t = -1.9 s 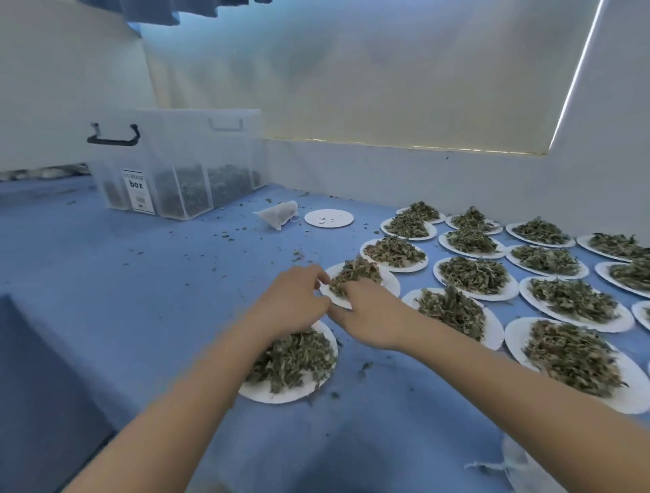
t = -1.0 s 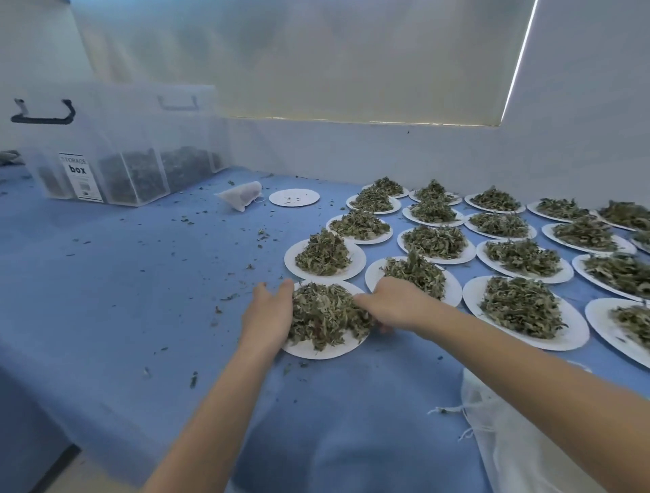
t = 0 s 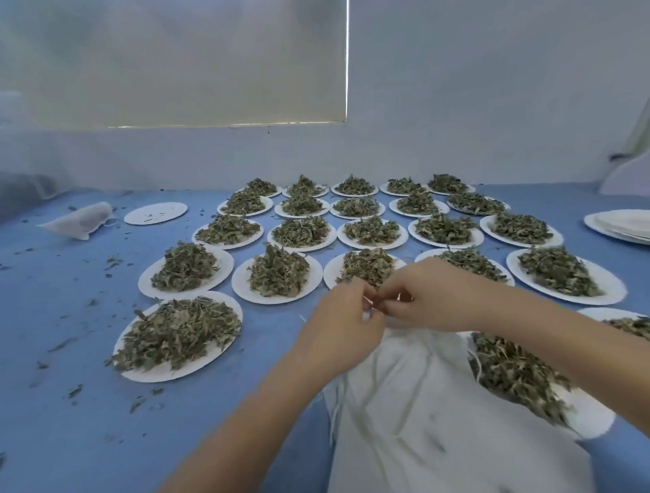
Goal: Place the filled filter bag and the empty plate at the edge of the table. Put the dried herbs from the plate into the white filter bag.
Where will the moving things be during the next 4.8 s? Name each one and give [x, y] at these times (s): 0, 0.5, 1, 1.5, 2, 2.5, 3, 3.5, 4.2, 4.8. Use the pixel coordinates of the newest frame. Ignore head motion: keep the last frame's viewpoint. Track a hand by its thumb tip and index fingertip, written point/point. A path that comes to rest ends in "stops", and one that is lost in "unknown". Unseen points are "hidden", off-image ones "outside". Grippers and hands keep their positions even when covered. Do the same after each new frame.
white filter bag: [391, 366] [409, 389] [427, 398] [307, 317] [202, 289] [186, 259] [176, 221] [181, 232] [93, 311] [118, 290]
dried green herbs: [179, 331] [179, 331] [179, 331] [179, 331] [179, 331] [179, 331] [179, 331] [179, 331] [179, 331] [158, 326]
left hand: [378, 305]/[382, 296] [405, 323]/[408, 310] [436, 339]/[423, 333] [302, 247]/[309, 247] [194, 224]/[213, 247] [181, 210]/[200, 216] [168, 188]/[179, 193] [178, 222]/[193, 189] [86, 328]/[95, 299] [119, 294]/[122, 272]
right hand: [379, 303]/[374, 314] [415, 342]/[415, 346] [419, 371]/[422, 357] [316, 257]/[318, 246] [194, 247]/[223, 259] [180, 228]/[176, 249] [159, 215]/[189, 241] [182, 225]/[170, 232] [151, 344]/[145, 306] [164, 322]/[150, 319]

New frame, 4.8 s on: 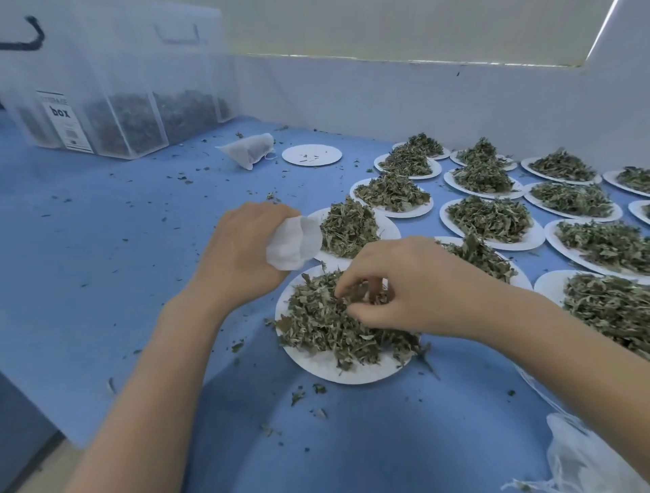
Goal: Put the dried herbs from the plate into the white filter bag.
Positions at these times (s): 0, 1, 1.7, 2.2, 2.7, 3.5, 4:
white filter bag: [290, 244] [296, 258] [308, 255] [314, 255] [304, 251] [318, 269] [309, 247]
dried green herbs: [340, 315] [338, 246] [335, 252] [343, 323] stops
left hand: [293, 251]/[296, 223] [309, 272]/[307, 231] [335, 264]/[311, 224] [335, 257]/[317, 219] [336, 257]/[316, 214] [335, 262]/[336, 228] [300, 267]/[300, 225]
right hand: [343, 308]/[325, 296] [341, 253]/[343, 222] [337, 252]/[311, 233] [327, 256]/[313, 241] [345, 232]/[350, 189] [324, 264]/[310, 277] [339, 264]/[336, 252]

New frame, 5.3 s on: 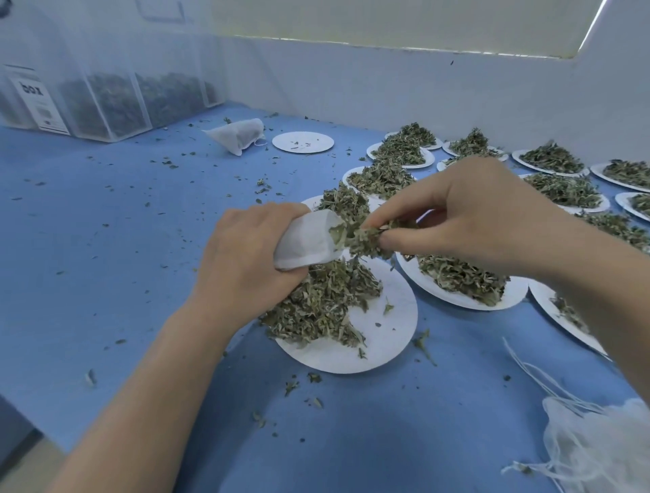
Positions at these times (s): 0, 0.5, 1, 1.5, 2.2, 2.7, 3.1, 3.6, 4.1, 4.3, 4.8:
white filter bag: [307, 240] [310, 244] [310, 236] [306, 238] [310, 249] [249, 212] [263, 220] [267, 224] [293, 245] [297, 247] [301, 240]
dried green herbs: [361, 240] [354, 238] [327, 305] [327, 305] [327, 305] [307, 304] [294, 311] [322, 285] [348, 234] [343, 244] [337, 300]
left hand: [300, 260]/[302, 219] [319, 250]/[312, 218] [333, 250]/[313, 206] [336, 243]/[309, 204] [345, 253]/[324, 212] [257, 227]/[247, 192] [270, 233]/[263, 200] [273, 239]/[267, 207] [303, 265]/[299, 224] [314, 266]/[308, 222] [323, 255]/[311, 213]
right hand: [373, 241]/[360, 235] [360, 230]/[340, 229] [323, 244]/[305, 207] [320, 232]/[306, 221] [332, 258]/[312, 259] [295, 292]/[286, 263] [289, 331]/[271, 310] [325, 289]/[308, 277] [346, 239]/[338, 225] [340, 245]/[327, 234] [325, 239]/[312, 226]

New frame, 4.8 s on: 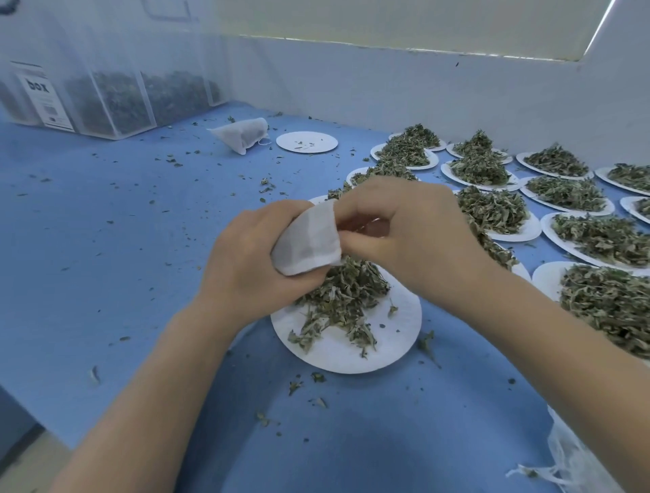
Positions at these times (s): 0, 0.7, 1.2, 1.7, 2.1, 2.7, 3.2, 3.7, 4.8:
white filter bag: [307, 240] [281, 228] [282, 229] [282, 229] [282, 231] [298, 242] [304, 241] [304, 244] [276, 227]
dried green herbs: [342, 300] [326, 296] [324, 296] [335, 310] [345, 330] [351, 234] [347, 292] [347, 292] [310, 301]
left hand: [328, 255]/[317, 212] [305, 242]/[289, 198] [302, 243]/[290, 202] [304, 242]/[290, 206] [307, 244]/[293, 206] [309, 259]/[303, 216] [333, 250]/[319, 209] [341, 252]/[325, 210] [283, 242]/[274, 206]
right hand: [331, 239]/[318, 226] [344, 309]/[303, 298] [343, 320]/[286, 331] [354, 361]/[301, 330] [346, 341]/[328, 333] [353, 233]/[337, 230] [319, 236]/[306, 238] [326, 240]/[315, 232] [306, 312]/[281, 287]

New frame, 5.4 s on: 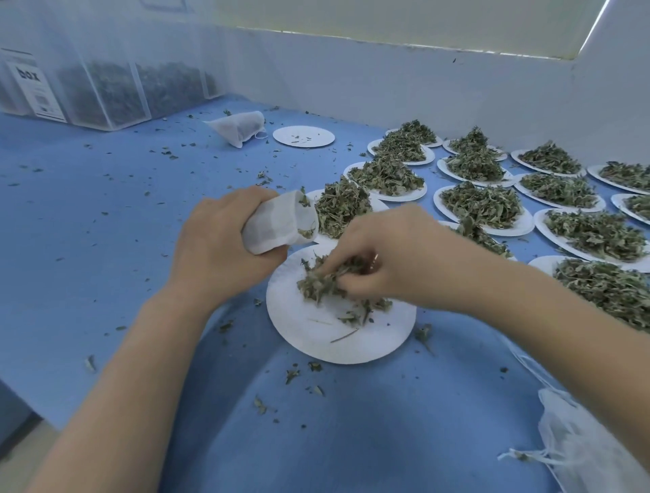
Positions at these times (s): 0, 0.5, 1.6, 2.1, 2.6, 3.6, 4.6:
white filter bag: [279, 223] [298, 240] [304, 235] [302, 240] [309, 246] [289, 231] [299, 237]
dried green herbs: [335, 280] [338, 245] [350, 289] [350, 289] [350, 289] [341, 283] [346, 289]
left hand: [283, 239]/[276, 202] [311, 257]/[307, 218] [328, 249]/[312, 214] [319, 253]/[313, 221] [339, 254]/[319, 217] [306, 251]/[300, 209] [337, 249]/[320, 204]
right hand: [335, 277]/[306, 275] [339, 243]/[317, 239] [346, 208]/[355, 186] [346, 246]/[345, 230] [316, 233]/[300, 242] [340, 269]/[330, 266] [337, 230]/[310, 244]

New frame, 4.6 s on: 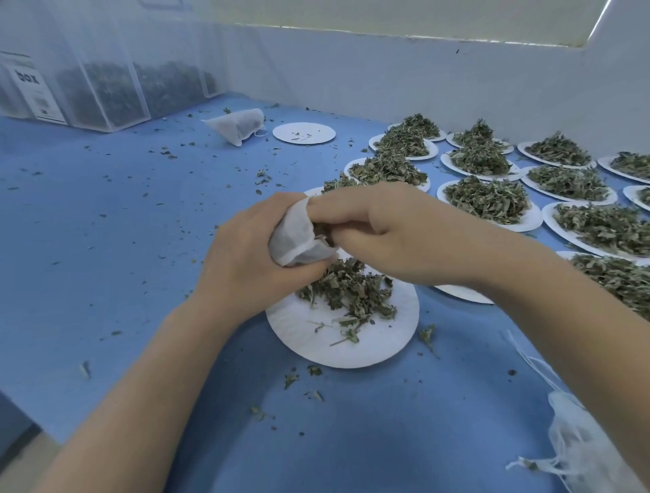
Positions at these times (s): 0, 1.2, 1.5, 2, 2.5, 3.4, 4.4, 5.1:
white filter bag: [296, 237] [290, 220] [293, 225] [296, 224] [299, 236] [303, 232] [293, 238] [281, 245]
dried green herbs: [348, 290] [348, 290] [348, 290] [343, 296] [376, 220] [326, 296] stops
left hand: [335, 248]/[318, 202] [281, 243]/[275, 198] [283, 250]/[281, 206] [287, 247]/[283, 208] [279, 251]/[282, 216] [307, 254]/[299, 210] [303, 257]/[307, 206] [313, 251]/[307, 220]
right hand: [335, 229]/[307, 244] [354, 216]/[331, 211] [357, 282]/[329, 259] [344, 305]/[337, 280] [369, 226]/[356, 209] [322, 223]/[304, 215] [307, 237]/[299, 237] [288, 242]/[278, 258]

